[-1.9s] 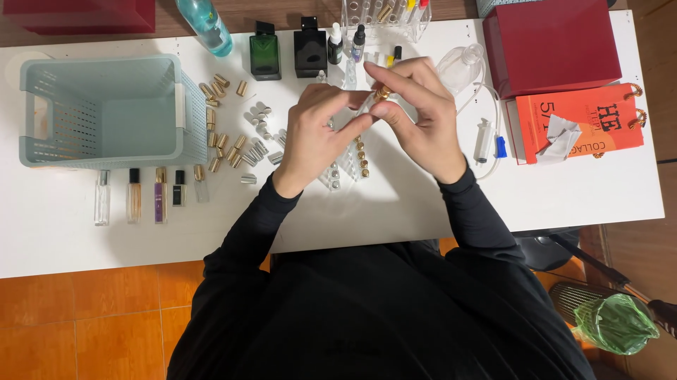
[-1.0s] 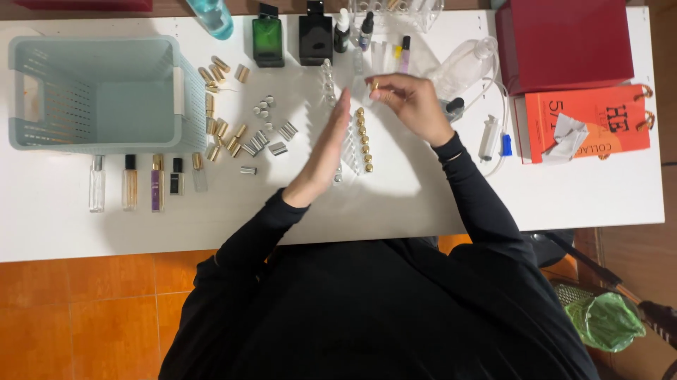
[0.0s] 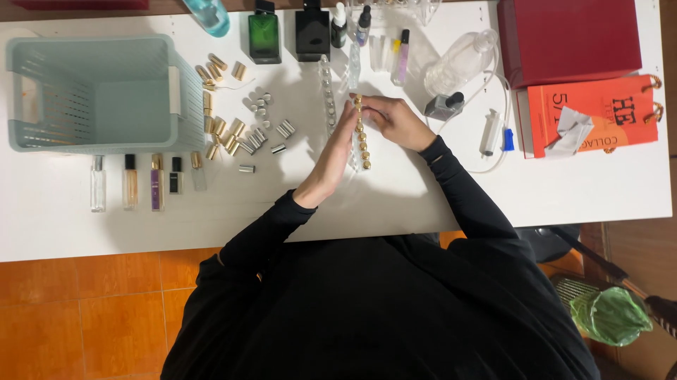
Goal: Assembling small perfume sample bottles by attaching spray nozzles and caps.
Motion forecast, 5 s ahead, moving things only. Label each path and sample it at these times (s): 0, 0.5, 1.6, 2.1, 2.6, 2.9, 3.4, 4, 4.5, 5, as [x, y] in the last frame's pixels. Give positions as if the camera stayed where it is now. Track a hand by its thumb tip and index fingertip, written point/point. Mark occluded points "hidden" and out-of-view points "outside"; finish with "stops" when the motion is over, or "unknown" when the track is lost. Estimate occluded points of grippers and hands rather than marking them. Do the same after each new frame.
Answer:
clear sample bottle with gold nozzle: [355, 106] [352, 105] [342, 110] stops
clear glass sample bottle: hidden hidden [353, 82] [357, 80] [361, 85] [380, 80] [194, 85] [129, 170] [161, 160] [221, 135]
gold spray nozzle: hidden hidden hidden hidden hidden hidden hidden hidden [200, 79] [199, 24]
left hand: [349, 117]/[349, 101] [346, 116]/[347, 102] [296, 140]/[304, 105] [299, 141]/[311, 112] [305, 141]/[312, 111] [323, 126]/[316, 94] [222, 102]/[193, 87] [153, 172]/[131, 162] [184, 168]/[165, 156] [235, 148]/[218, 133]
right hand: [365, 116]/[355, 100] [364, 116]/[347, 93] [353, 87]/[356, 69] [356, 83]/[363, 76] [368, 84]/[368, 80] [388, 70]/[388, 65] [229, 72]/[227, 60] [221, 76]/[218, 72] [212, 89]/[207, 77] [213, 47]/[194, 23]

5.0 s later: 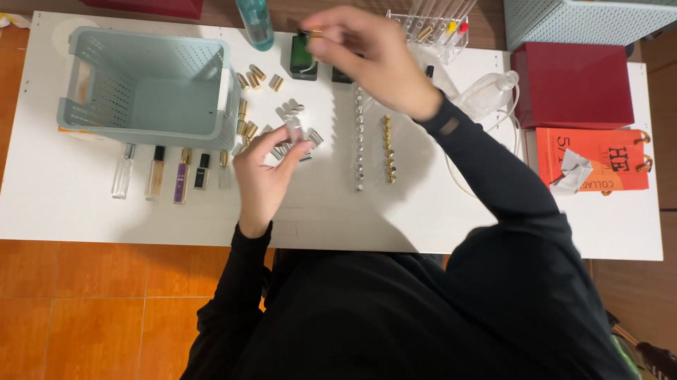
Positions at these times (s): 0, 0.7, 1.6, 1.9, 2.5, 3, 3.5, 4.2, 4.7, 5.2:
clear glass sample bottle: [295, 131] [371, 138] [374, 138] [378, 144] [383, 152] [383, 154] [380, 158] [407, 142] stops
gold spray nozzle: [313, 34] [433, 85] [398, 118] [396, 128] [400, 142] [400, 147] [403, 146] [425, 127] [428, 124] [426, 129]
left hand: [305, 143]/[292, 129] [378, 150]/[366, 125] [381, 154]/[370, 130] [385, 158]/[372, 135] [390, 163]/[379, 142] [388, 166]/[378, 144] [389, 166]/[383, 146] [411, 156]/[404, 134] stops
right hand: [319, 53]/[309, 33] [436, 92]/[433, 69] [403, 126]/[399, 101] [395, 141]/[393, 115] [397, 150]/[393, 132] [397, 155]/[392, 141] [392, 156]/[391, 134] [425, 129]/[417, 116] [416, 137]/[418, 117] [420, 139]/[417, 116]

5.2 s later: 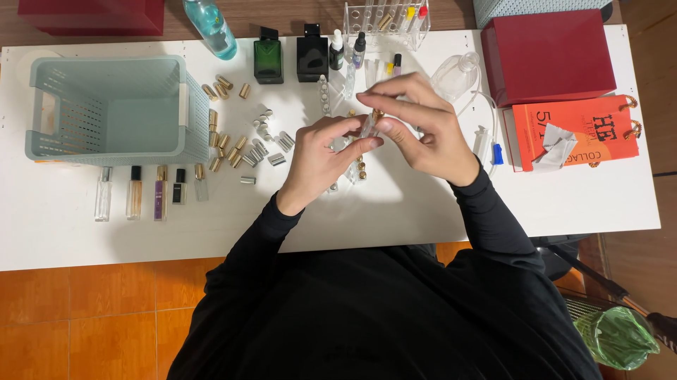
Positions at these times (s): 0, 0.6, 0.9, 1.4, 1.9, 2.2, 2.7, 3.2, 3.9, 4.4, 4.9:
clear glass sample bottle: [368, 128] [368, 129] [366, 126] [368, 133] [370, 130] [368, 126] [369, 123] [366, 114] [368, 116] stops
gold spray nozzle: [378, 113] [380, 116] [381, 112] [383, 115] [383, 112] [377, 114] [379, 108] [376, 93] [377, 99] [380, 100] [382, 95]
left hand: [375, 143]/[368, 123] [374, 144]/[361, 121] [373, 144]/[364, 121] [376, 146]/[370, 123] [377, 144]/[367, 120] [374, 141]/[365, 119] [376, 140]/[366, 119] [373, 130]/[364, 110] [375, 130]/[364, 110] [373, 129]/[363, 109] [377, 135]/[368, 114]
right hand: [374, 124]/[365, 101] [373, 127]/[369, 112] [376, 128]/[372, 106] [373, 128]/[382, 107] [374, 125]/[372, 105] [377, 124]/[367, 102] [373, 118]/[368, 96] [372, 106]/[365, 82] [375, 107]/[365, 86] [378, 100]/[373, 92] [372, 111]/[371, 90]

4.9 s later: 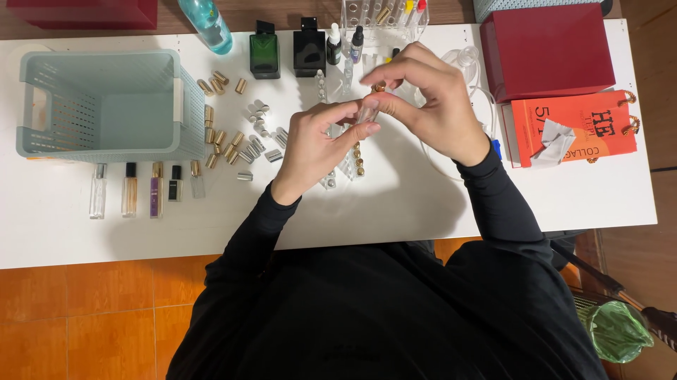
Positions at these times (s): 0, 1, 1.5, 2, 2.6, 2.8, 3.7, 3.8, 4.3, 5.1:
clear glass sample bottle: [368, 111] [366, 115] [364, 107] [363, 76] [346, 98] [344, 96] [341, 101] [342, 101] [343, 99] [342, 110]
gold spray nozzle: [379, 88] [380, 97] [375, 92] [374, 63] [349, 90] [347, 88] [343, 95] [344, 95] [345, 94] [344, 106]
left hand: [374, 128]/[366, 107] [373, 127]/[361, 107] [372, 122]/[360, 101] [368, 94]/[356, 66] [334, 109]/[334, 98] [335, 111]/[334, 99] [340, 105]/[334, 97] [341, 105]/[334, 97] [341, 106]/[333, 97] [304, 133]/[305, 101]
right hand: [370, 104]/[368, 82] [368, 112]/[362, 86] [369, 105]/[366, 79] [369, 83]/[375, 59] [352, 102]/[348, 89] [351, 103]/[346, 88] [349, 110]/[340, 98] [349, 112]/[341, 98] [361, 110]/[346, 97] [347, 90]/[350, 76]

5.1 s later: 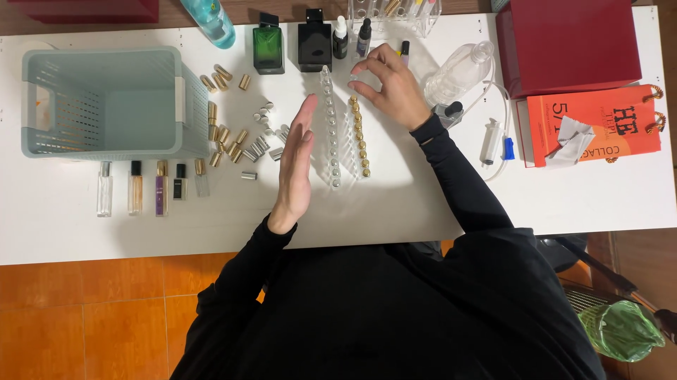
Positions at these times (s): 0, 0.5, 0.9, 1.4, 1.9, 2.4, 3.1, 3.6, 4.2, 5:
clear glass sample bottle: [353, 81] [364, 82] [206, 112] [162, 175] [192, 174] [255, 137] [338, 128] [349, 132] [362, 149] [351, 157]
gold spray nozzle: hidden hidden hidden hidden [222, 133] [284, 87] [394, 86] [353, 137] [361, 139] [343, 146]
left hand: [306, 136]/[308, 99] [318, 129]/[311, 99] [221, 126]/[195, 114] [174, 179]/[151, 173] [201, 178]/[181, 169] [262, 145]/[245, 128] [344, 140]/[332, 120] [357, 141]/[345, 122] [380, 150]/[371, 132] [369, 166]/[363, 144]
right hand: [353, 84]/[357, 70] [372, 80]/[376, 65] unknown

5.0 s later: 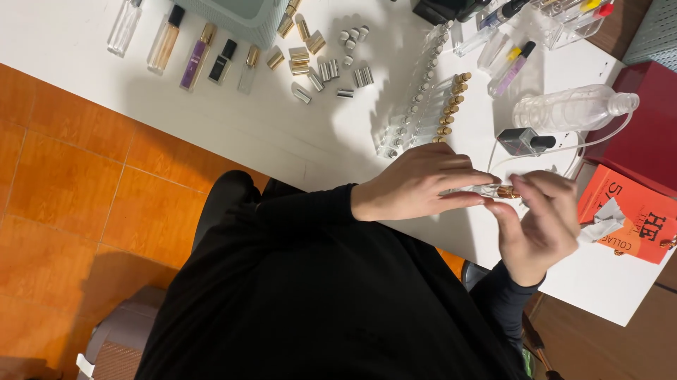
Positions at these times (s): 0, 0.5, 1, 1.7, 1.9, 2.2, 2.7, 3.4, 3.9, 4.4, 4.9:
clear glass sample bottle: [478, 191] [474, 208] [478, 180] [521, 87] [488, 81] [470, 92] [460, 97] [459, 89] stops
gold spray nozzle: [507, 192] [500, 212] [514, 188] [546, 82] [502, 74] [480, 88] [470, 91] [468, 86] stops
clear glass sample bottle: hidden hidden hidden hidden hidden hidden [505, 86] [505, 86] [519, 73] [371, 117] [186, 100]
left hand: [482, 205]/[490, 180] [481, 221]/[484, 205] [508, 199]/[518, 179] [511, 117]/[527, 62] [494, 113]/[498, 82] [495, 119]/[482, 85] [485, 116]/[472, 87] [488, 120]/[476, 87] [454, 143]/[457, 88] [367, 122]/[361, 92] [206, 113]/[191, 97]
right hand: [486, 196]/[514, 183] [498, 211]/[516, 200] [516, 202]/[541, 184] [550, 95]/[567, 75] [504, 89]/[515, 71] [485, 104]/[490, 83] [471, 114]/[476, 93] [493, 116]/[488, 97] [512, 69]/[524, 60] [382, 139]/[387, 91] [288, 40]/[281, 37]

